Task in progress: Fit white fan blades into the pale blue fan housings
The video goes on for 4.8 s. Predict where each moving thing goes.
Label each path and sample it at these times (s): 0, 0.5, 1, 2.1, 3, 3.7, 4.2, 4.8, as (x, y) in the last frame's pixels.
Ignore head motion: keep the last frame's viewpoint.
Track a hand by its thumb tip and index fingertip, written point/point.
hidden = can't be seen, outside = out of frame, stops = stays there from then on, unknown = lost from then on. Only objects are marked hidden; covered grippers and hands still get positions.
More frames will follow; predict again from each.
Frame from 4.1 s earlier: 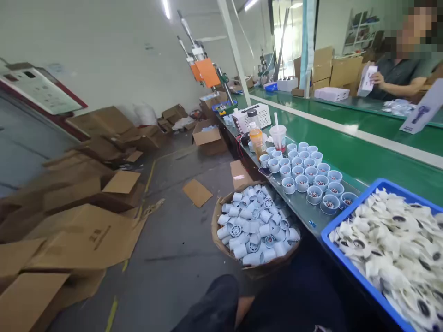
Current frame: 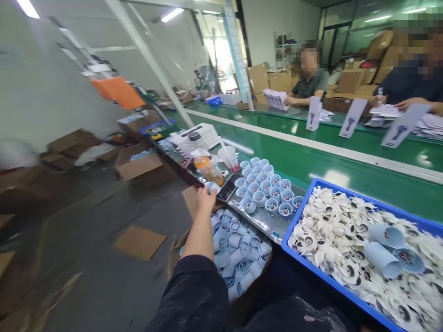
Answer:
pale blue fan housing: (213, 188) (253, 210) outside hidden (409, 277) (402, 272) hidden hidden
white fan blade: hidden hidden hidden hidden hidden (422, 254) (387, 298) (382, 293)

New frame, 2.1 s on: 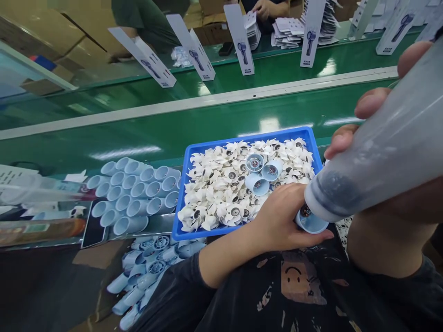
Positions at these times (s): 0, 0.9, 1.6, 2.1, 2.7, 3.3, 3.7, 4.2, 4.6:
pale blue fan housing: hidden (177, 221) (142, 231) hidden hidden (138, 253) (192, 129) (201, 129) (200, 128)
translucent dispenser bottle with green lid: (391, 143) (412, 137) (412, 137) (412, 137) (412, 137) (412, 137) (412, 137) (412, 137) outside
white fan blade: hidden hidden (294, 155) (231, 222) (238, 217) (240, 226) (200, 127) hidden hidden
left hand: (337, 234)/(323, 202) (222, 221)/(212, 196) (217, 229)/(195, 200) (248, 221)/(246, 198) (246, 222)/(244, 199) (249, 233)/(244, 209) (213, 139)/(203, 116) (218, 128)/(215, 124) (249, 172)/(259, 160)

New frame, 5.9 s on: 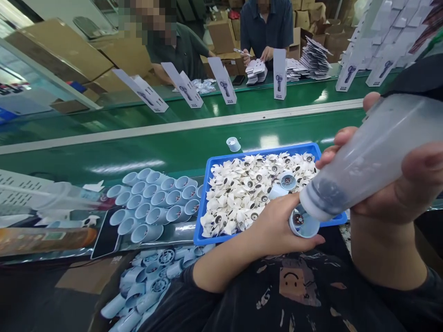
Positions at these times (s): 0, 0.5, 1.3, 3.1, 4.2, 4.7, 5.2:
pale blue fan housing: (304, 222) (245, 207) (260, 216) (226, 149) stops
pale blue fan housing: (278, 192) (278, 192) (278, 192) (281, 196) (306, 225) (307, 232) (215, 201)
translucent dispenser bottle with green lid: (381, 148) (391, 163) (391, 163) (393, 163) (368, 168) stops
left hand: (321, 236)/(314, 204) (264, 215)/(256, 188) (272, 229)/(268, 200) (275, 200)/(283, 193) (328, 239)/(315, 220) (326, 258)/(324, 216) (232, 212)/(228, 189)

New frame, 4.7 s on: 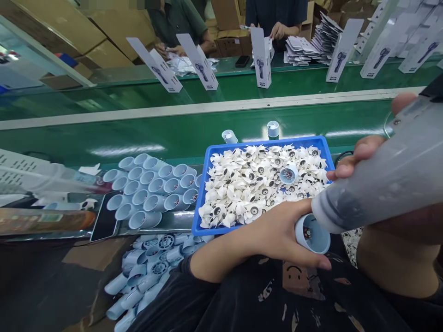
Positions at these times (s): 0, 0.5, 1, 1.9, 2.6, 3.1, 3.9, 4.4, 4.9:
pale blue fan housing: (313, 234) (215, 197) (203, 207) (236, 223) (204, 143) (213, 142) stops
pale blue fan housing: (289, 173) (289, 173) (289, 173) (289, 173) (289, 173) (289, 178) (306, 235) (305, 233) (242, 207)
translucent dispenser bottle with green lid: (395, 171) (388, 172) (388, 172) (388, 172) (388, 172) (395, 166) (404, 156) (390, 159) (394, 174)
left hand: (330, 261)/(330, 216) (232, 207)/(228, 181) (235, 216)/(226, 186) (266, 219)/(266, 200) (209, 149)/(201, 132) (282, 186)/(291, 172) (329, 259)/(317, 227) (327, 260)/(324, 214) (257, 223)/(251, 194)

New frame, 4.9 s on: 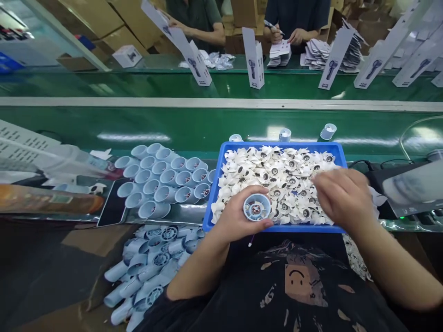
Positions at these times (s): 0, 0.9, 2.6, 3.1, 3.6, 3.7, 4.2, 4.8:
pale blue fan housing: (257, 207) (272, 211) (212, 137) stops
pale blue fan housing: hidden hidden (214, 175) (179, 160) (315, 236) (317, 238) (311, 225) (228, 218)
translucent dispenser bottle with green lid: (417, 184) (417, 184) hidden hidden (431, 162) (434, 168) (423, 183) hidden
left hand: (272, 226)/(265, 195) (282, 219)/(278, 197) (218, 184)/(222, 172) (195, 175)/(189, 145) (335, 245)/(334, 225) (337, 246)/(334, 228) (324, 245)/(323, 201) (250, 227)/(232, 202)
right hand: (307, 180)/(307, 174) (287, 206)/(282, 201) unknown

